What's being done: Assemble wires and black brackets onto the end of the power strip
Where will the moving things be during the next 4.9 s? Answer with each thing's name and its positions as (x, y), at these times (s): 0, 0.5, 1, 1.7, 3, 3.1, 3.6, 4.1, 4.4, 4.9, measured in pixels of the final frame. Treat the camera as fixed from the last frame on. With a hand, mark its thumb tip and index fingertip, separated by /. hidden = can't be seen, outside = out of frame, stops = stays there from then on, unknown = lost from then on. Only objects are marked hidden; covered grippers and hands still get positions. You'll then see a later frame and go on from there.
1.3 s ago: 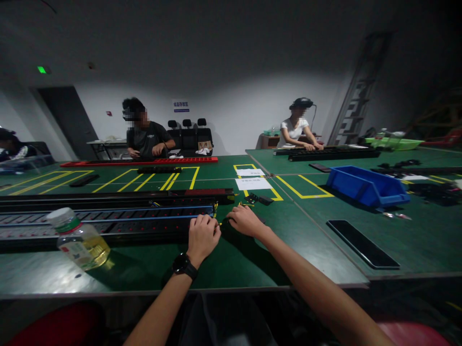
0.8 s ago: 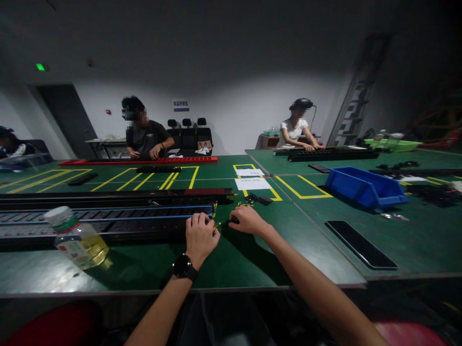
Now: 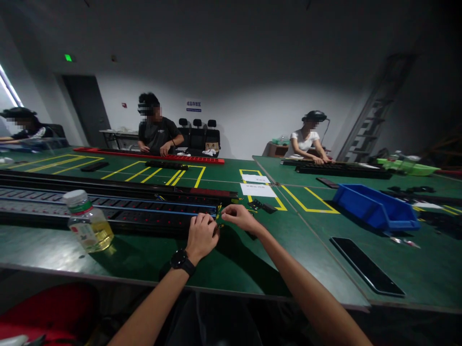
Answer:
right hand: (221, 215)/(222, 216) (221, 215)/(222, 218) (220, 217)/(221, 220) (217, 219)/(215, 221) (225, 210)/(227, 220) (226, 217)/(227, 223) (224, 223)/(222, 226) (223, 224)/(225, 227) stops

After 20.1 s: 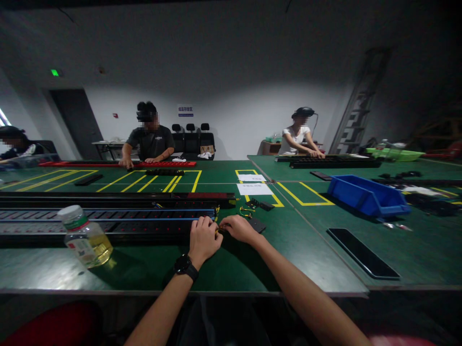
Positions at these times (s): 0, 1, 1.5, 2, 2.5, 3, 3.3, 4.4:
right hand: (225, 226)/(218, 228) (225, 226)/(219, 228) (225, 226)/(219, 228) (231, 217)/(225, 217) (248, 230)/(245, 217) (253, 197)/(254, 197) (257, 201)/(259, 201) (258, 200)/(259, 208)

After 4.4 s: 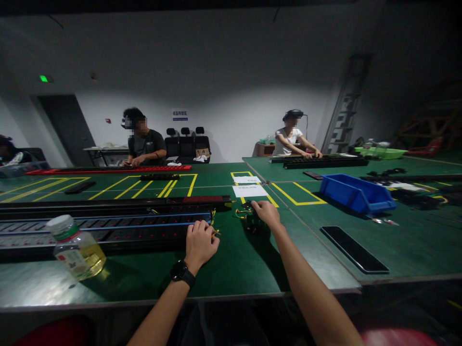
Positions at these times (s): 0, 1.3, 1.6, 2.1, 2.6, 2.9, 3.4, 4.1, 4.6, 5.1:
right hand: (253, 202)/(255, 210) (259, 205)/(258, 206) (260, 208)/(261, 211) (261, 211)/(262, 214) (248, 223)/(252, 224) (251, 230)/(254, 229) (247, 226)/(246, 222) (246, 215)/(245, 216) (240, 225)/(245, 225) (247, 214)/(249, 216)

